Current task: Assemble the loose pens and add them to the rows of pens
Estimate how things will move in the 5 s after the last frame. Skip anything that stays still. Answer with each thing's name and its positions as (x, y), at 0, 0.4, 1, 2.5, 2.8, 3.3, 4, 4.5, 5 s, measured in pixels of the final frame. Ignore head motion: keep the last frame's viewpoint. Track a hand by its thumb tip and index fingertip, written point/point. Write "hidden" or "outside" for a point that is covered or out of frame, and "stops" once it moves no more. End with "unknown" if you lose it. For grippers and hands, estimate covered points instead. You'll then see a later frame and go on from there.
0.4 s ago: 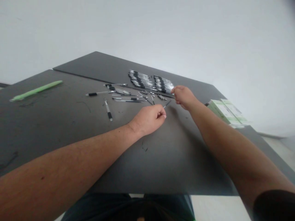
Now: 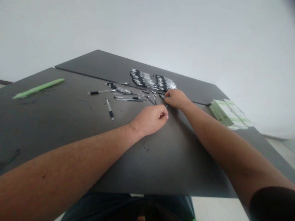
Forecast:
clear pen cap with black clip: (163, 96) hidden hidden hidden (178, 115) (178, 116) (176, 117) (175, 117) (173, 119)
left hand: (163, 117)/(166, 119) (164, 118)/(166, 119) (164, 117)/(166, 119) (169, 120)/(170, 117) (169, 120)/(169, 118) (170, 119)/(170, 120) (172, 120)/(170, 120) stops
right hand: (167, 99)/(165, 98) (167, 98)/(165, 98) (167, 97)/(165, 97) (183, 117)/(171, 114) (179, 116)/(171, 109) (177, 117)/(173, 115) (176, 119)/(174, 117) stops

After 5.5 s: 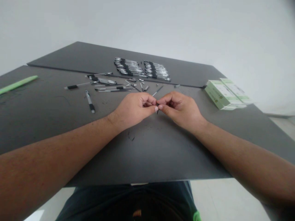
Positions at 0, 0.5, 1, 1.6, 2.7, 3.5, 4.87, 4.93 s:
clear pen cap with black clip: (158, 107) (159, 105) (157, 102) (158, 102) (160, 103) (158, 103) (175, 94) (175, 94)
left hand: (158, 108)/(157, 106) (159, 106)/(157, 105) (157, 104)/(155, 100) (155, 102)/(152, 101) (161, 105)/(156, 103) (158, 107)/(156, 103) (159, 113)/(156, 111) (158, 113)/(156, 112)
right hand: (160, 106)/(157, 106) (158, 103)/(157, 101) (155, 107)/(156, 103) (155, 107)/(158, 104) (156, 105)/(158, 102) (155, 104)/(158, 103) (180, 95)/(175, 91) (181, 95)/(176, 89)

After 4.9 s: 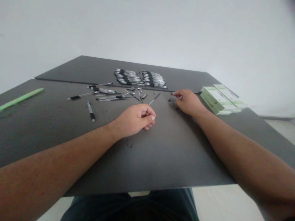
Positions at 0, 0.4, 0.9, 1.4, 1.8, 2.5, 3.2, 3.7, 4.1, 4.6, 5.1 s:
clear pen barrel with black grip: (91, 112) (91, 112) (91, 112) (78, 112) (120, 86) (169, 99) (169, 100) (168, 100) (162, 109) (160, 113) (160, 117)
thin ink refill: (134, 96) (134, 96) (134, 96) (134, 96) hidden hidden (138, 98) (142, 92) (146, 105) (144, 103) (133, 86)
left hand: (156, 120)/(154, 119) (146, 112)/(146, 112) unknown
right hand: (179, 101)/(173, 96) (171, 104)/(166, 101) (170, 105)/(165, 102) (168, 107)/(163, 102) (163, 111)/(160, 111) (165, 96)/(163, 99) (162, 98)/(165, 103) (161, 99)/(164, 104) (157, 110)/(160, 114) (158, 114)/(156, 116) (158, 118)/(156, 120)

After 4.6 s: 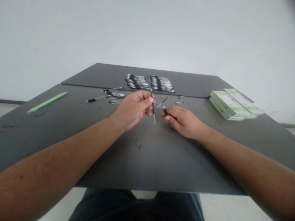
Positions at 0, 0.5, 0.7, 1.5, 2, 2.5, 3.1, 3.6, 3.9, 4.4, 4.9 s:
clear pen barrel with black grip: (168, 116) (168, 120) (168, 120) (167, 121) (167, 121) (166, 120) (171, 110) (176, 102) (177, 101) (176, 101) (174, 103)
thin ink refill: (153, 106) (143, 91) (144, 92) (144, 93) (148, 95) (158, 107) (172, 94) (180, 87) (180, 86) (179, 86) (176, 89)
small silver pen tip cone: (162, 96) (162, 96) (162, 96) (162, 96) (162, 96) (162, 96) (162, 96) (162, 96) (161, 97) (159, 98) (157, 99)
left hand: (155, 101)/(153, 101) (142, 78)/(138, 83) (145, 81)/(140, 85) (146, 81)/(141, 86) (150, 87)/(145, 92) (160, 110)/(161, 111) (151, 110)/(154, 110) (152, 101)/(154, 100) (160, 93)/(161, 93) (161, 96)/(161, 97) (157, 102)/(157, 100)
right hand: (165, 117)/(163, 119) (165, 121)/(164, 123) (165, 122)/(163, 123) (164, 123)/(163, 124) (164, 122)/(162, 123) (164, 122)/(165, 124) (167, 110)/(166, 110) (174, 102)/(171, 101) (176, 101)/(174, 101) (175, 100)/(173, 101) (174, 102)/(171, 103)

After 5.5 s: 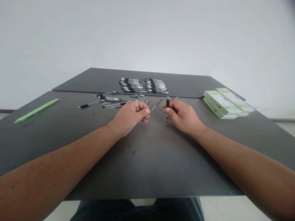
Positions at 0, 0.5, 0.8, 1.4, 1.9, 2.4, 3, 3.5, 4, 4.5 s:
clear pen barrel with black grip: (168, 108) (166, 115) stops
thin ink refill: (168, 93) (160, 101) (156, 105) (153, 109) hidden hidden hidden hidden hidden hidden
left hand: (153, 111)/(148, 111) (152, 106)/(147, 108) (151, 105)/(147, 106) (150, 107)/(148, 107) (151, 111)/(151, 112) (151, 113)/(151, 112) stops
right hand: (166, 109)/(164, 110) (163, 115)/(161, 115) (163, 116)/(160, 116) (163, 118)/(159, 117) (164, 118)/(159, 116) (163, 117)/(158, 114) (163, 116)/(161, 115) stops

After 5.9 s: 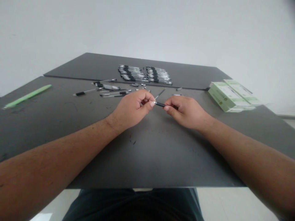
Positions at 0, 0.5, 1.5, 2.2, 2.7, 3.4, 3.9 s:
clear pen cap with black clip: (178, 95) (178, 95) (178, 95) (178, 95) (176, 97) (160, 110) (153, 97)
clear pen barrel with black grip: (167, 107) (167, 106) (166, 111) (182, 91) (179, 97) (169, 106) (174, 100)
small silver pen tip cone: (154, 103) (154, 103) (153, 105) (172, 84) (169, 93) (158, 96) (161, 95)
left hand: (153, 103)/(153, 105) (153, 104)/(153, 105) (153, 106)/(152, 108) (150, 106)/(150, 103) (152, 109)/(152, 107) (157, 112)/(160, 111) (148, 96)/(149, 97)
right hand: (164, 108)/(165, 111) (165, 108)/(165, 109) (162, 112)/(164, 114) (178, 94)/(175, 92) (176, 98)/(173, 97) (162, 113)/(159, 108) (171, 100)/(167, 102)

